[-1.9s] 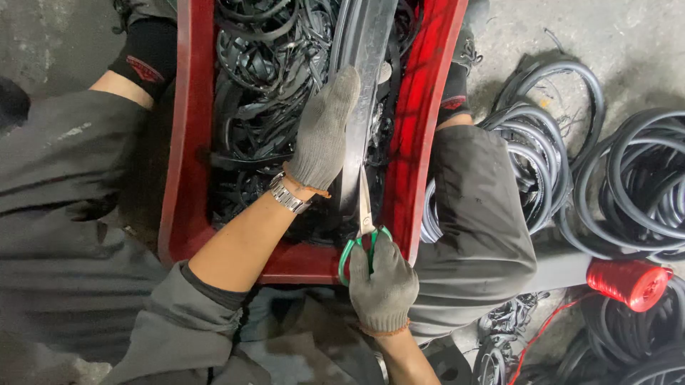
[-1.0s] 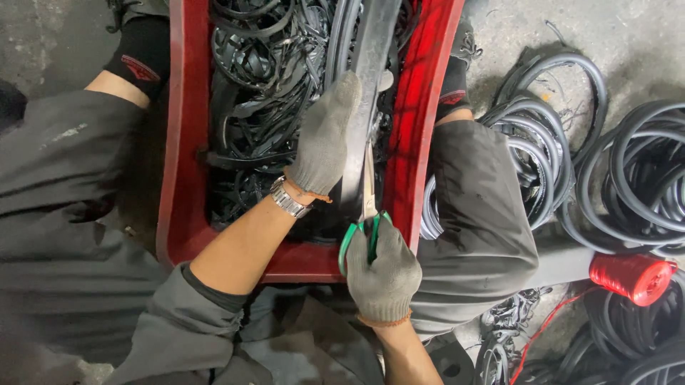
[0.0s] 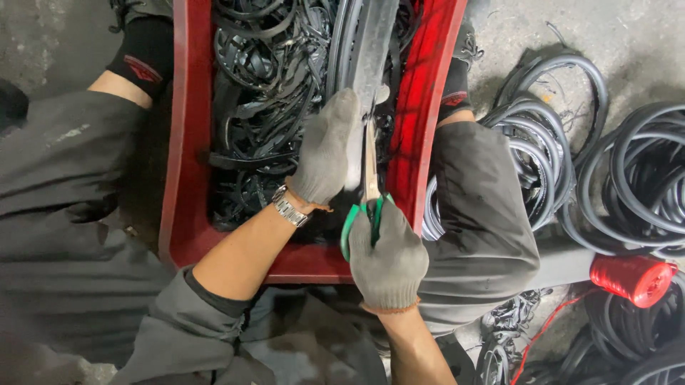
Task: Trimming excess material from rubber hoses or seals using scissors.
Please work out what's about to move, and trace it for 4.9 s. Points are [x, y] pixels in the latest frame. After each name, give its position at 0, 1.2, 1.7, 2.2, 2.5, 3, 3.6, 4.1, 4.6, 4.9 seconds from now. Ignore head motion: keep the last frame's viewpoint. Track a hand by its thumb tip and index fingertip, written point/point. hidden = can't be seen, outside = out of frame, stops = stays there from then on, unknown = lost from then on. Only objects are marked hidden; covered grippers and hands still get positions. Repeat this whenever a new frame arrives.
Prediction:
green-handled scissors: [370, 190] [404, 202] [369, 204] [382, 179] [389, 185] [383, 177] [386, 198] [373, 241] [401, 209] [383, 224]
smooth black rubber ring seal: [362, 80] [353, 95] [364, 91] [368, 88] [377, 86] [371, 82] [368, 98] [382, 91] [366, 95] [365, 99]
left hand: [349, 104]/[372, 99] [338, 96]/[370, 89] [352, 112]/[382, 113] [361, 125]/[388, 122] [368, 130]/[383, 119] [365, 136]/[377, 117] [341, 13]/[384, 17] [377, 34]/[405, 32] [349, 68]/[386, 55] [352, 67]/[387, 55]
right hand: [361, 209]/[374, 203] [403, 218]/[387, 216] [355, 227]/[378, 216] [372, 201]/[386, 195] [384, 204]/[388, 201] [372, 199]/[386, 201] [383, 216]/[383, 210] [372, 269]/[371, 246] [397, 225]/[394, 215] [378, 248]/[391, 224]

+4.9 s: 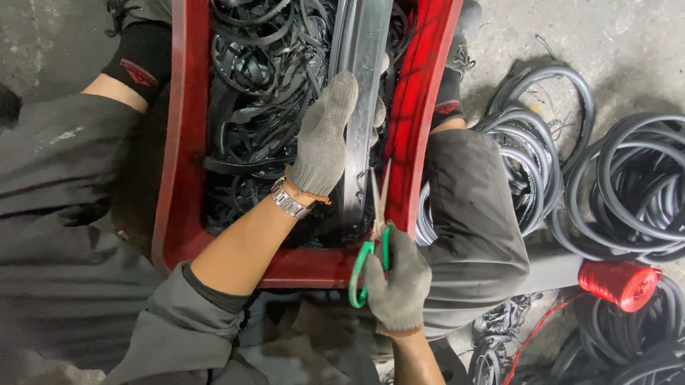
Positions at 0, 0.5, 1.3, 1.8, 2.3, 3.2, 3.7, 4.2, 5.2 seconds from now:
green-handled scissors: [379, 229] [365, 212] [379, 218] [368, 209] [404, 180] [392, 198] [464, 151] [414, 180] [413, 204]
smooth black rubber ring seal: [361, 107] [355, 104] [356, 104] [359, 98] [364, 107] [250, 99] [370, 204] [345, 214] [357, 196]
left hand: [348, 77]/[382, 65] [341, 85]/[376, 70] [343, 106]/[372, 89] [350, 117]/[375, 98] [347, 133]/[375, 124] [187, 74]/[157, 27] [340, 216]/[358, 180] [381, 227]/[407, 181] [379, 223]/[368, 217]
right hand: [374, 253]/[386, 229] [350, 233]/[375, 224] [375, 235]/[382, 223] [352, 229]/[378, 225] [396, 201]/[396, 197] [367, 207]/[384, 221] [448, 168]/[403, 154] [362, 219]/[360, 194] [365, 240]/[367, 207]

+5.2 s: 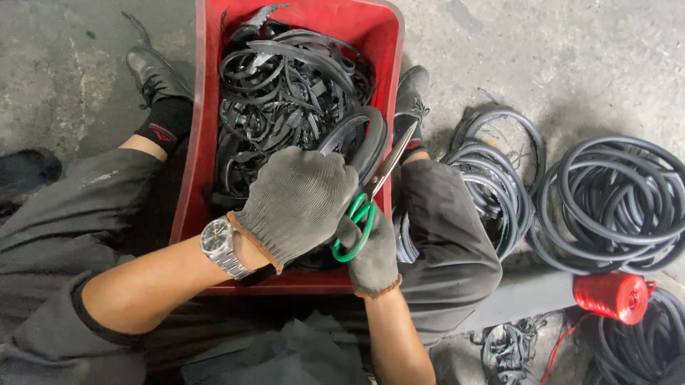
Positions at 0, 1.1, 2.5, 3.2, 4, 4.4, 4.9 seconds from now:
green-handled scissors: [374, 189] [370, 193] [375, 188] [614, 191] [607, 131] outside [524, 275]
smooth black rubber ring seal: [326, 182] [308, 204] [328, 182] [468, 173] [444, 129] outside outside
left hand: [343, 197]/[334, 192] [358, 160]/[336, 146] [329, 209]/[311, 223] [317, 174]/[310, 166] [279, 158]/[287, 182] [269, 170]/[273, 188] [271, 180]/[275, 195]
right hand: [338, 219]/[339, 198] [333, 225]/[340, 213] [342, 208]/[343, 192] [512, 223]/[489, 222] [585, 140]/[576, 125] outside [513, 271]/[512, 284]

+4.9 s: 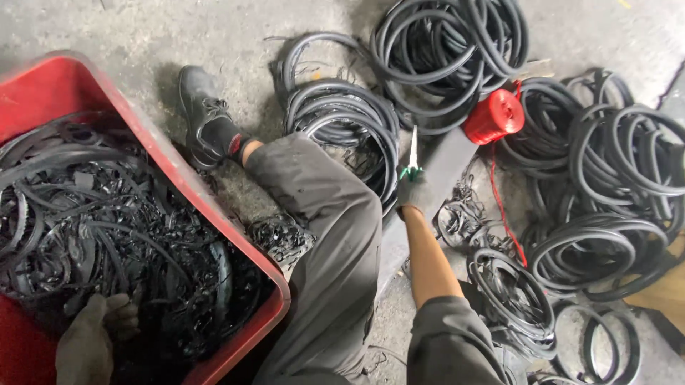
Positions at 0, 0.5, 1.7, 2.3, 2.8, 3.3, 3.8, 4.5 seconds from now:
green-handled scissors: [412, 163] [388, 162] [420, 118] [453, 8] [91, 212] [158, 153] [223, 98] [174, 250]
black rubber ring seal with ragged edges: hidden [338, 149] [357, 167] [239, 89] [82, 301] [134, 252] [152, 208] [134, 194]
left hand: [100, 296]/[127, 299] [97, 299]/[126, 304] [112, 307]/[140, 309] [92, 311]/[118, 314] [78, 264]/[98, 259] [137, 377]/[149, 371] outside [145, 285]/[133, 277]
right hand: [402, 168]/[410, 176] [382, 158]/[395, 170] [404, 138]/[421, 129] [368, 102]/[440, 28] [64, 286]/[100, 234] [142, 196]/[164, 164] [210, 134]/[234, 128] [142, 249]/[143, 217]

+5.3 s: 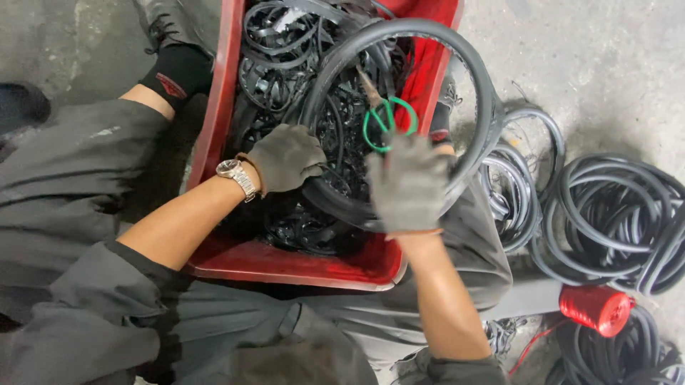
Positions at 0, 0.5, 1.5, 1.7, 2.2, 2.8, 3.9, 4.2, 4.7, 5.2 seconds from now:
black rubber ring seal with ragged edges: [398, 126] [379, 168] [379, 165] [375, 171] [361, 169] [319, 122] [331, 92] [340, 85] [341, 64] [358, 58]
left hand: [321, 174]/[313, 170] [316, 42]/[312, 65] [301, 125]/[291, 92] [379, 171]/[361, 163] [423, 124]/[446, 126] outside [367, 156]/[393, 145] [395, 68]/[409, 105] outside outside/[376, 24]
right hand: [370, 159]/[391, 145] [328, 258]/[347, 256] [491, 168]/[497, 166] [472, 129]/[477, 128] [450, 144]/[457, 147] [352, 291]/[358, 286] [348, 201]/[370, 207] [331, 242]/[349, 241] [294, 260]/[305, 253] [338, 170]/[367, 156]

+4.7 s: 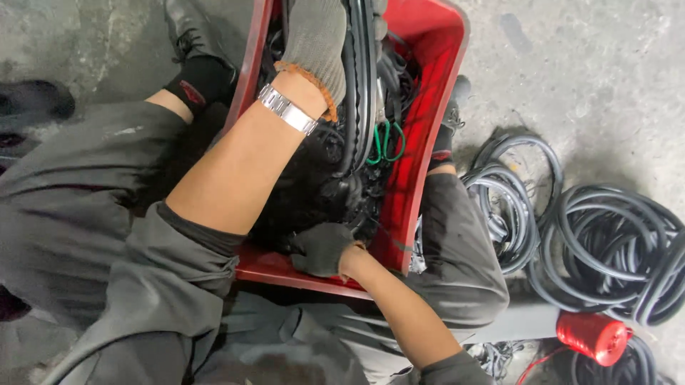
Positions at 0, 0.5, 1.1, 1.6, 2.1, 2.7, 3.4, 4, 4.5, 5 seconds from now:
green-handled scissors: [383, 128] [383, 128] [383, 128] [383, 128] [383, 128] [383, 128] [381, 119] [367, 100] [375, 109] [340, 101]
black rubber ring seal with ragged edges: [348, 80] [364, 75] [352, 98] [346, 84] [367, 98] [335, 105] [279, 122] [312, 134] [306, 139] [293, 136]
left hand: outside [362, 21]/[381, 46] [408, 154]/[392, 146] [401, 107]/[378, 122] [364, 55]/[362, 85] [308, 26]/[341, 64] [292, 118]/[304, 134] [351, 143]/[344, 142] [345, 147]/[335, 143] [326, 139]/[319, 130]
right hand: [296, 263]/[307, 258] [342, 178]/[370, 166] [364, 204]/[385, 200] [317, 247]/[322, 243] [302, 253]/[318, 254] [329, 223]/[334, 217] [375, 149]/[396, 154] [371, 209]/[375, 197] [355, 211]/[354, 215] [375, 214]/[378, 216]

